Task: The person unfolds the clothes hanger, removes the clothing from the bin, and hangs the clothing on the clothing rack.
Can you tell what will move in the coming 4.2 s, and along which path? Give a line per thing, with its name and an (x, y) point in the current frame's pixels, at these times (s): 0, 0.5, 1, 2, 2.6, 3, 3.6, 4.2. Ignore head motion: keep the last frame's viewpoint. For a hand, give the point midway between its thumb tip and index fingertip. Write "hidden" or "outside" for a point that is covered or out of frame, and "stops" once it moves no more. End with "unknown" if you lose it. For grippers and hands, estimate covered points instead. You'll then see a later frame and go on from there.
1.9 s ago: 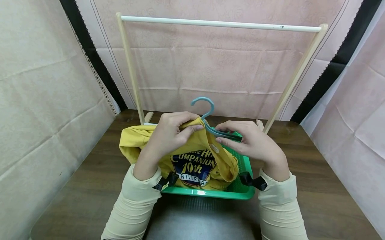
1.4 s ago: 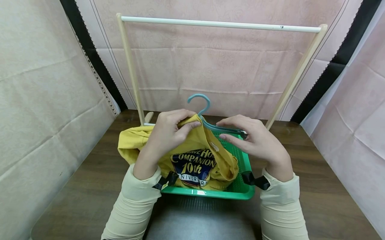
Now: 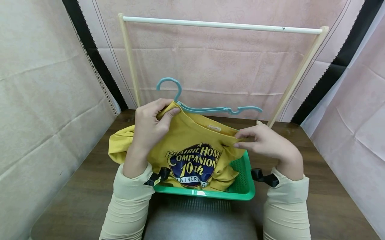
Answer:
yellow printed T-shirt: (188, 151) (191, 150) (192, 149) (195, 156) (194, 158) stops
light blue folding clothes hanger: (177, 102) (172, 101) (173, 103) (189, 115) (191, 113) stops
left hand: (178, 107) (173, 107) (173, 110) (189, 124) (190, 120) (190, 120) stops
right hand: (233, 145) (248, 135) (256, 133) (243, 122) (234, 124) (237, 137) (235, 131) (233, 129)

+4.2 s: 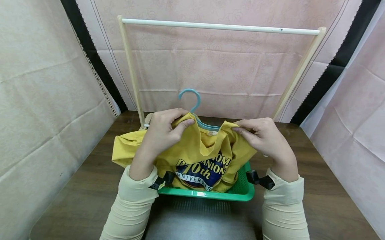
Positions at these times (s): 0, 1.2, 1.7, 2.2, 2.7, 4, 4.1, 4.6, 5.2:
yellow printed T-shirt: (196, 159) (197, 160) (202, 159) (201, 162) (203, 164) (201, 155) (202, 155) (201, 157) (200, 159)
light blue folding clothes hanger: (192, 113) (203, 120) (216, 114) (213, 125) (216, 124) (211, 113) (211, 113) (206, 117) (202, 119)
left hand: (192, 120) (196, 123) (179, 126) (194, 136) (205, 134) (186, 123) (178, 122) (180, 131) (184, 133)
right hand: (232, 130) (229, 139) (243, 136) (225, 140) (217, 134) (244, 133) (245, 133) (241, 134) (239, 138)

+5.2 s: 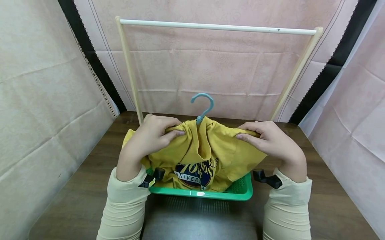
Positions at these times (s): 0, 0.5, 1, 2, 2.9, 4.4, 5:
yellow printed T-shirt: (199, 158) (198, 155) (200, 150) (205, 128) (214, 108) (214, 111) (214, 111)
light blue folding clothes hanger: (200, 119) (202, 113) (209, 105) (230, 70) (233, 41) (223, 51) (224, 51)
left hand: (183, 133) (180, 126) (180, 115) (179, 124) (180, 127) stops
right hand: (237, 137) (238, 131) (243, 126) (256, 96) (262, 65) (254, 71) (254, 68)

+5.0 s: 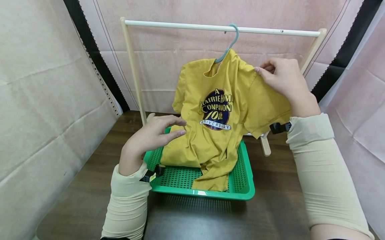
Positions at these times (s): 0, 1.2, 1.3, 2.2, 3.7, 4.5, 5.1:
left hand: (184, 128) (190, 112) (192, 118) (190, 137) (186, 129) (178, 98) (180, 112)
right hand: (257, 69) (229, 100) (225, 111) (221, 138) (230, 132) (234, 105) (228, 120)

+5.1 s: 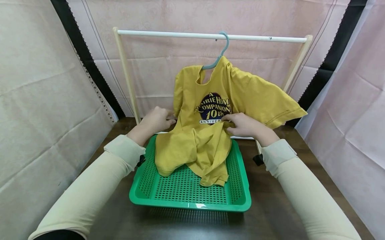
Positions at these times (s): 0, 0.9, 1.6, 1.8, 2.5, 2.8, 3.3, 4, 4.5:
yellow printed T-shirt: (213, 117) (213, 118) (211, 118) (211, 118) (211, 118) (210, 118) (211, 116) (213, 106) (214, 97)
left hand: (175, 117) (180, 140) (175, 143) (174, 142) (173, 138) (173, 133) (172, 126) (168, 111) (166, 101)
right hand: (222, 124) (211, 137) (211, 139) (212, 139) (214, 137) (215, 136) (216, 127) (220, 110) (220, 94)

